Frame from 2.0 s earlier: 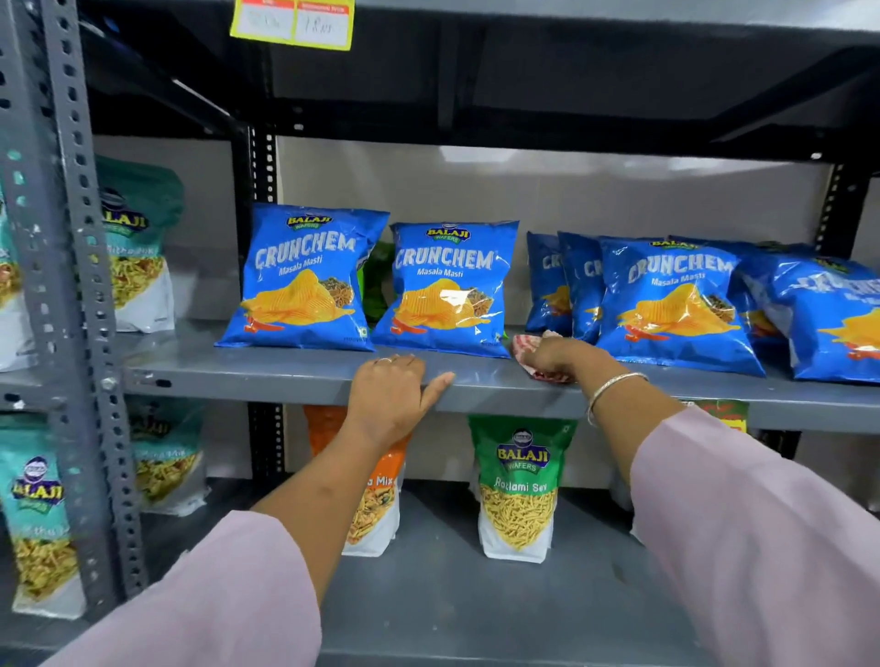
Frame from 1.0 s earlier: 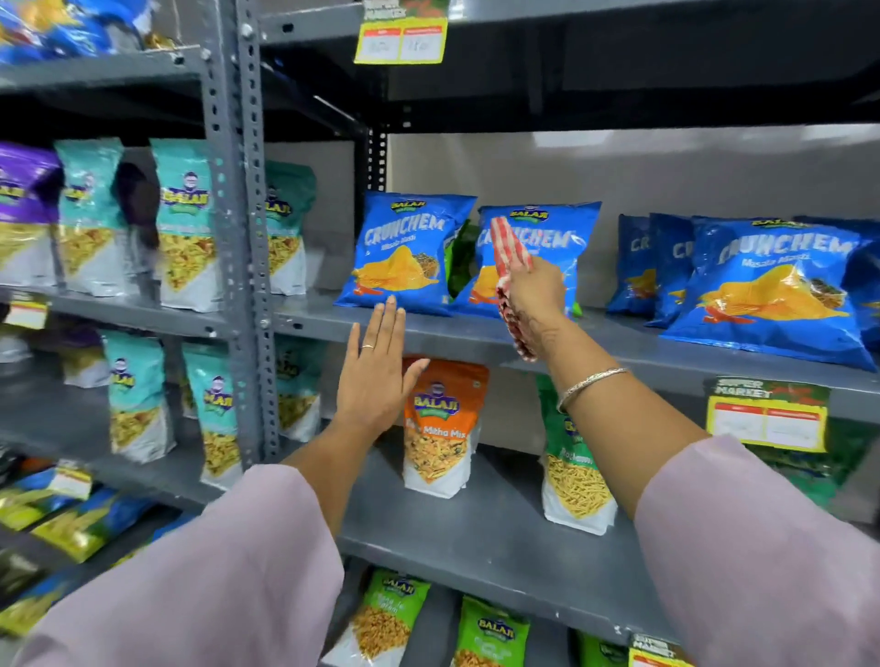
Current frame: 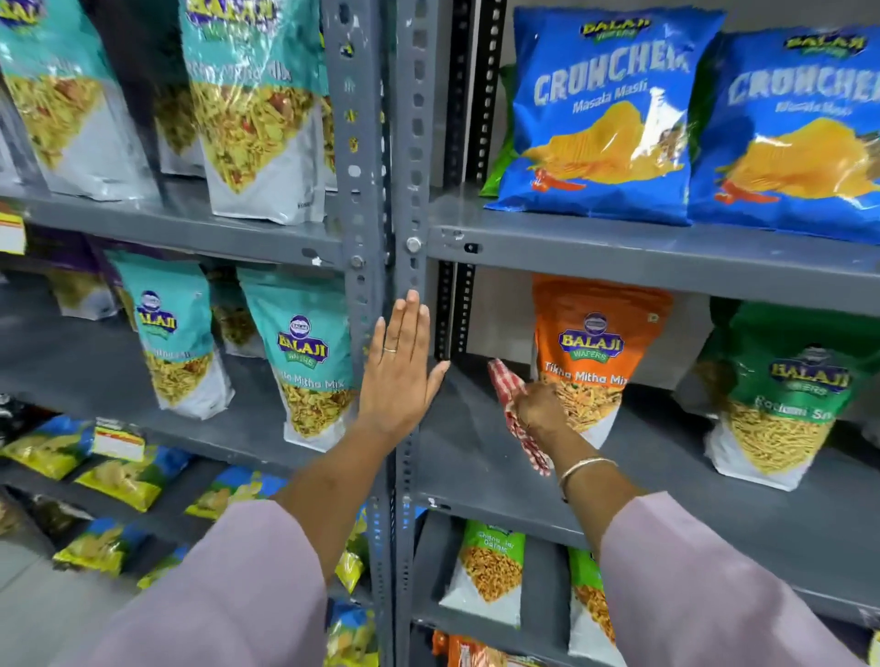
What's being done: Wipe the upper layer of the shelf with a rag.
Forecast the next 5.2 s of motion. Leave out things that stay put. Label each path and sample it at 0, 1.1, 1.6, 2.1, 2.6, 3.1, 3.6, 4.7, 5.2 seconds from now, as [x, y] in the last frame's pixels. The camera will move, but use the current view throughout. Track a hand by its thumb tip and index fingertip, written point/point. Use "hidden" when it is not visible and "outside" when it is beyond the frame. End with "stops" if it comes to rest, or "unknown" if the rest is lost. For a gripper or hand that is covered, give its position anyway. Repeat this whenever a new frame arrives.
red and white checked rag: [517, 413] [492, 394] [471, 392] [462, 450] [488, 441] [468, 438] [480, 416] [481, 376] [463, 393]
left hand: [444, 355]/[417, 299] [427, 350]/[417, 307] [427, 350]/[417, 309] [427, 350]/[418, 307] [427, 352]/[418, 306] [417, 358]/[408, 313] [429, 351]/[418, 307] stops
right hand: [510, 402]/[505, 394] [503, 367]/[492, 384] [455, 394]/[460, 358] [457, 459]/[440, 432] [491, 443]/[481, 418] [483, 444]/[480, 420] [459, 421]/[478, 391] [467, 371]/[476, 369] [445, 393]/[464, 372]

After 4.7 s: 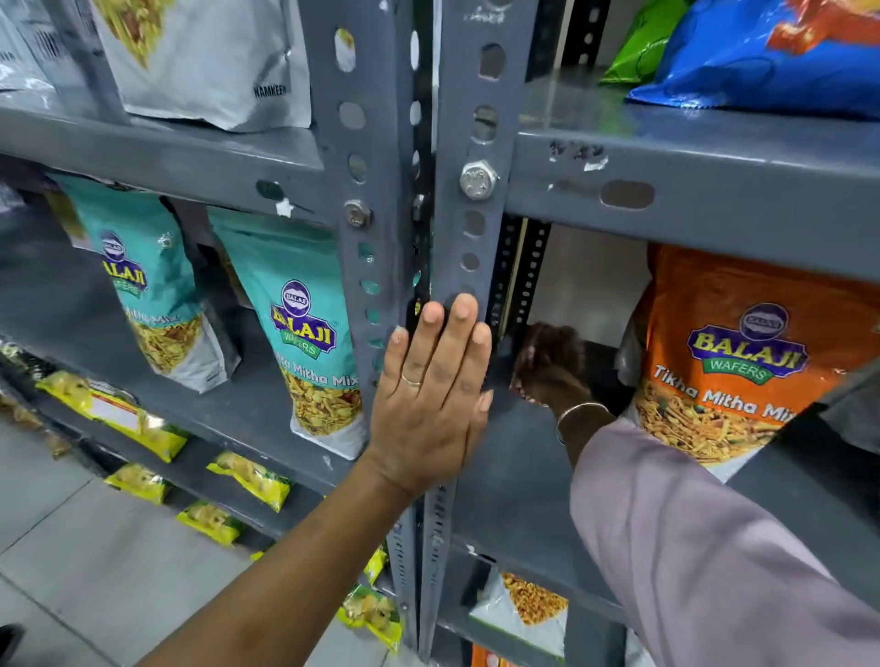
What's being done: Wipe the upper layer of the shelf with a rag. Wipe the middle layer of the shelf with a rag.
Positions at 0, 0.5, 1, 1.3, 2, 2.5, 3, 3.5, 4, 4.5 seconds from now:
red and white checked rag: [545, 360] [520, 386] [531, 415] [518, 494] [516, 482] [510, 444] [762, 601] [834, 639] [835, 509] [780, 464]
left hand: [483, 382]/[474, 315] [484, 382]/[474, 314] [484, 382]/[472, 314] [484, 378]/[472, 312] [485, 380]/[473, 313] [487, 377]/[473, 316] [577, 476]/[593, 407] [717, 599]/[644, 532] [727, 606]/[650, 555] [719, 600]/[656, 547]
right hand: [527, 355]/[538, 348] [496, 385]/[523, 356] [486, 405]/[517, 373] [494, 497]/[489, 446] [491, 484]/[499, 423] [483, 440]/[486, 388] [720, 569]/[747, 527] [821, 640]/[792, 565] [816, 509]/[803, 472] [762, 458]/[751, 424]

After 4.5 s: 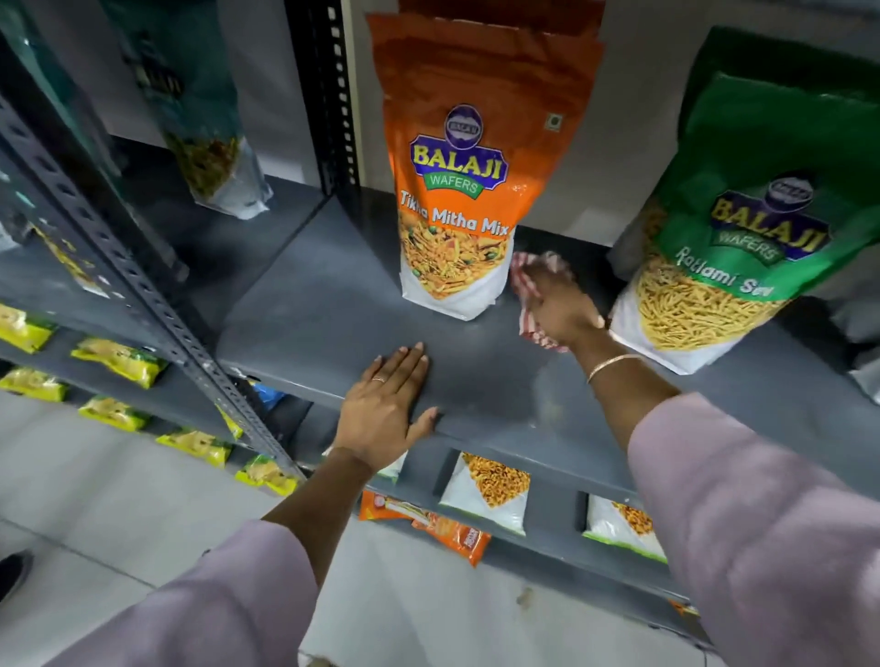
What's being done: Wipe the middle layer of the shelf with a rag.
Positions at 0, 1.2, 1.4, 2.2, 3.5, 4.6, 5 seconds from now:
red and white checked rag: [547, 296] [583, 408] [536, 365] [538, 279] [714, 442] [786, 415] [819, 403]
left hand: [437, 391]/[415, 364] [432, 388]/[411, 376] [427, 400]/[410, 373] [430, 399]/[416, 363] [475, 412]/[439, 379] [661, 475]/[616, 433] [664, 476]/[618, 433]
right hand: [529, 289]/[533, 263] [559, 395]/[581, 356] [529, 355]/[543, 314] [515, 262]/[537, 239] [672, 439]/[712, 385] [780, 412]/[761, 367] [841, 392]/[813, 361]

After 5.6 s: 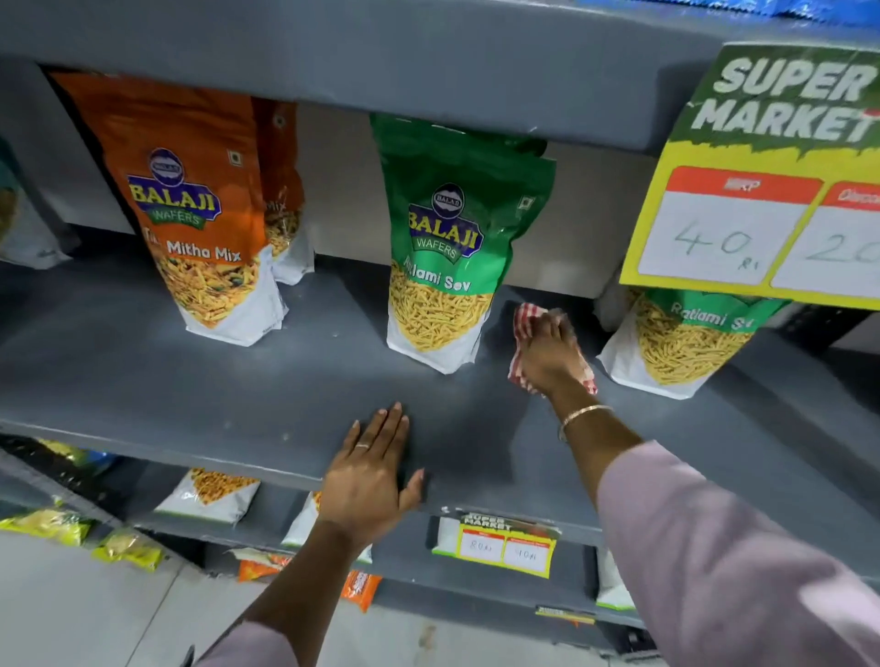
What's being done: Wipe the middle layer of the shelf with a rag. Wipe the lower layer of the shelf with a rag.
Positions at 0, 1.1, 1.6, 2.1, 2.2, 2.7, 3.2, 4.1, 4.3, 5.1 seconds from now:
red and white checked rag: [547, 348] [515, 415] [711, 477] [616, 455] [709, 470] [810, 477] [824, 462] [798, 434] [772, 415] [794, 372]
left hand: [414, 471]/[394, 437] [407, 470]/[392, 445] [404, 471]/[389, 445] [408, 468]/[389, 436] [412, 462]/[388, 433] [710, 527]/[651, 490] [723, 511]/[650, 482] [693, 521]/[652, 479] [695, 524]/[650, 481] [712, 501]/[653, 477]
right hand: [530, 337]/[550, 309] [523, 409]/[510, 380] [687, 487]/[721, 425] [595, 449]/[597, 398] [696, 466]/[710, 416] [785, 480]/[784, 424] [803, 456]/[804, 410] [783, 422]/[769, 391] [762, 406]/[730, 381] [764, 373]/[787, 337]

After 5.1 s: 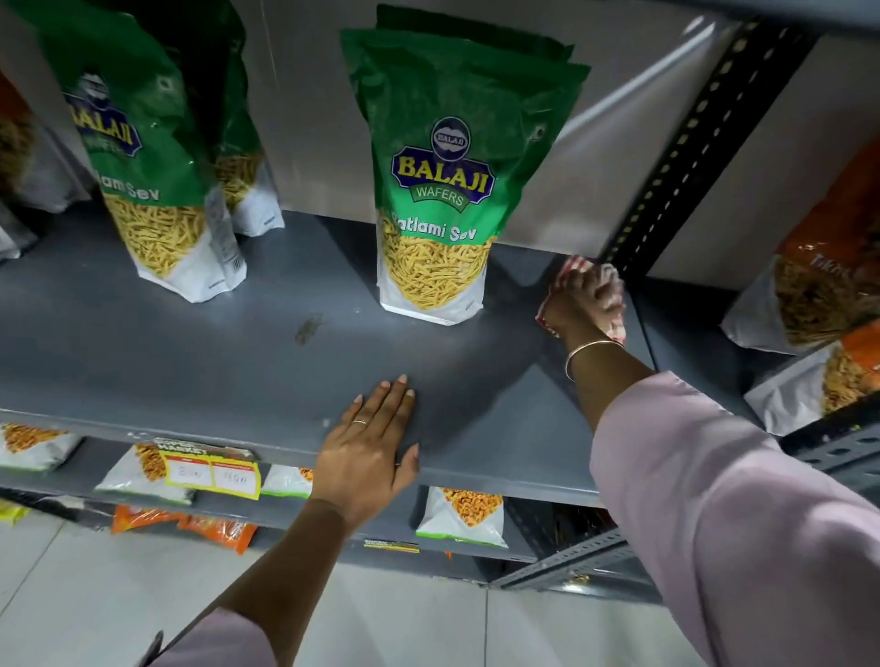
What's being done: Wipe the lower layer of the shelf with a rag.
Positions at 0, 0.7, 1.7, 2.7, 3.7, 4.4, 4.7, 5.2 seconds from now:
red and white checked rag: [586, 297] [624, 406] [617, 375] [614, 336] [545, 321] [510, 421] [504, 423] [467, 408]
left hand: [414, 417]/[398, 400] [407, 439]/[395, 404] [407, 440]/[394, 406] [418, 448]/[407, 409] [409, 441]/[397, 404] [415, 433]/[401, 408] [442, 408]/[419, 406] [434, 376]/[427, 371]
right hand: [556, 298]/[585, 262] [571, 405]/[609, 380] [580, 395]/[631, 350] [582, 330]/[605, 302] [518, 311]/[542, 278] [478, 435]/[483, 382] [547, 393]/[557, 387] [444, 409]/[487, 373]

